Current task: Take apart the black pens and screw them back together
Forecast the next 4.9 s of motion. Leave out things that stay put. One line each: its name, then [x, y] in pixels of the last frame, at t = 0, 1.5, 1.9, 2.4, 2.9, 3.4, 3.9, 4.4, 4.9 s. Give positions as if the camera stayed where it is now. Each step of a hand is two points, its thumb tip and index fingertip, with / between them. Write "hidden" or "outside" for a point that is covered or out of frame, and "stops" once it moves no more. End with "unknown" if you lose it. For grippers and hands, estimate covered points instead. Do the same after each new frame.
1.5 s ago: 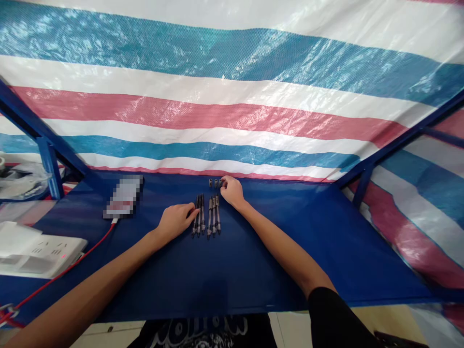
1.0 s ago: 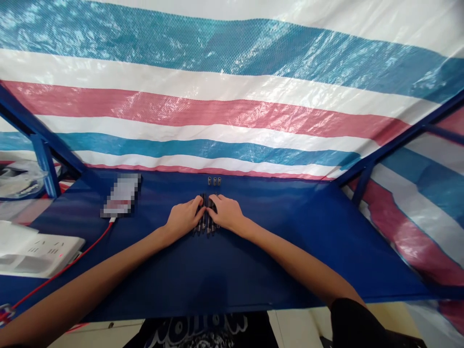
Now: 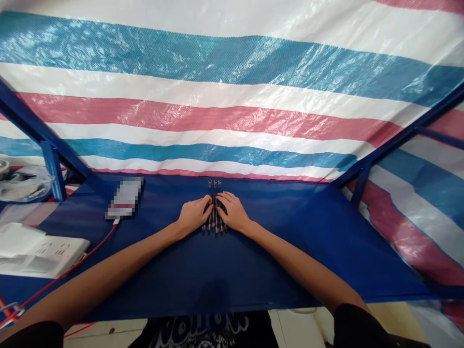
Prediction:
black pen: [205, 217] [209, 206] [205, 216] stops
black pen: [217, 217] [221, 214] [220, 213] [221, 196] [217, 202] [213, 197] [214, 197] [216, 198] [216, 200]
left hand: [211, 204]/[209, 204] [224, 241]/[211, 232] [224, 237]/[208, 234] [208, 202]/[209, 201] [209, 203]/[210, 202] [206, 200]/[208, 199] [207, 200]/[208, 199] [209, 204]/[211, 202] [207, 208]/[212, 200]
right hand: [218, 207]/[214, 197] [218, 206]/[217, 193] [219, 202]/[218, 194] [226, 193]/[232, 191] [219, 205]/[216, 201] [226, 194]/[223, 191] [226, 194]/[224, 192] [226, 195]/[225, 192] [222, 199]/[224, 197]

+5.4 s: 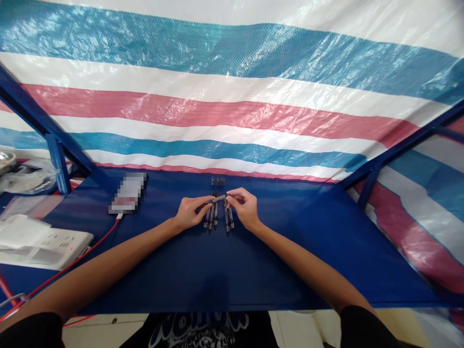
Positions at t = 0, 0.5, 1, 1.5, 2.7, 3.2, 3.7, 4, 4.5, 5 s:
left hand: [210, 204]/[215, 199] [210, 204]/[215, 199] [212, 203]/[216, 198] [213, 204]/[215, 199] [217, 204]/[217, 211] [212, 200]/[211, 206] [208, 204]/[207, 207] [216, 207]/[210, 214] [211, 204]/[206, 209] [206, 204]/[206, 206]
right hand: [226, 196]/[227, 194] [228, 194]/[228, 195] [227, 193]/[227, 193] [220, 204]/[221, 203] [222, 201]/[223, 205] [222, 201]/[220, 203] [218, 204]/[224, 215] [221, 204]/[219, 204] [216, 208]/[220, 208] [217, 204]/[223, 217]

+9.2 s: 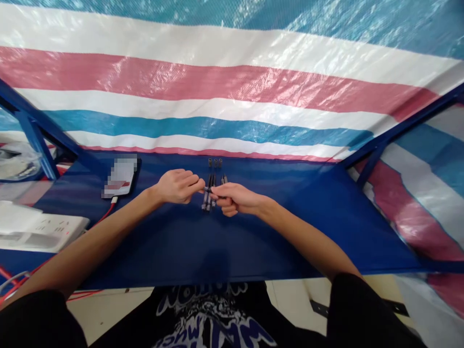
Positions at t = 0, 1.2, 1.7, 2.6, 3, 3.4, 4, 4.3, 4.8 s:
black pen: [207, 190] [207, 186] [207, 182] [196, 174] [198, 175] [196, 175] [196, 178] [196, 178] [199, 184]
small dark pen cap: hidden hidden hidden [236, 149] [223, 161] stops
left hand: [201, 186]/[198, 186] [198, 182]/[199, 184] [201, 180]/[198, 181] [197, 176]/[192, 185] [199, 179]/[195, 189] [196, 179]/[196, 176] [197, 180]/[197, 178] [198, 181]/[198, 174] [199, 185]/[202, 175]
right hand: [209, 188]/[219, 199] [211, 184]/[217, 198] [214, 184]/[217, 190] [233, 149]/[230, 154] [224, 159]/[223, 160] [224, 162]/[222, 160] [224, 164]/[221, 160] [227, 166]/[222, 159] [225, 169]/[221, 167]

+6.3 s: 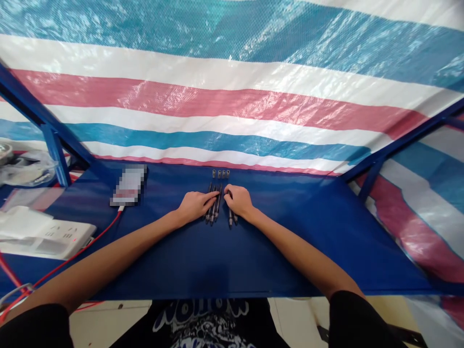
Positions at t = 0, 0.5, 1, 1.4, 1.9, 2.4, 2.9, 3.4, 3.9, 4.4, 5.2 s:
black pen: [230, 209] [228, 206] [227, 202] [224, 190] [221, 189] [219, 195] [218, 194] [218, 196] [217, 197] [216, 190] [212, 185]
left hand: [215, 198]/[217, 192] [215, 200]/[219, 194] [213, 196]/[216, 195] [216, 197]/[217, 198] [212, 192]/[212, 192] [207, 187]/[209, 190] [213, 196]/[214, 194] [214, 200]/[214, 197] [213, 200]/[213, 197] [211, 194]/[211, 192] [207, 189]/[207, 187]
right hand: [227, 193]/[224, 194] [230, 190]/[228, 192] [234, 184]/[231, 174] [230, 182]/[233, 178] [225, 183]/[233, 187] [217, 195]/[226, 196] [218, 195]/[226, 196] [219, 195]/[226, 197] [219, 195]/[225, 198] [222, 191]/[220, 186] [229, 189]/[226, 177]

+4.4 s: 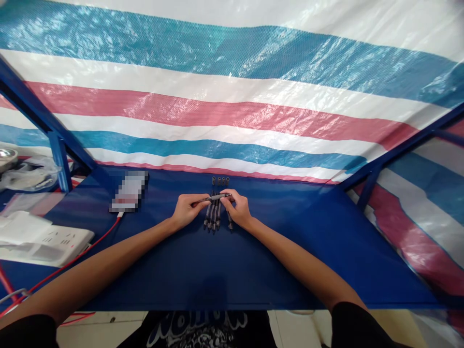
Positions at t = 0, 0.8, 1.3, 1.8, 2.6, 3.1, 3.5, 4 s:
right hand: [222, 198]/[219, 193] [228, 196]/[225, 184] [229, 196]/[225, 185] [230, 193]/[226, 192] [232, 191]/[231, 194] stops

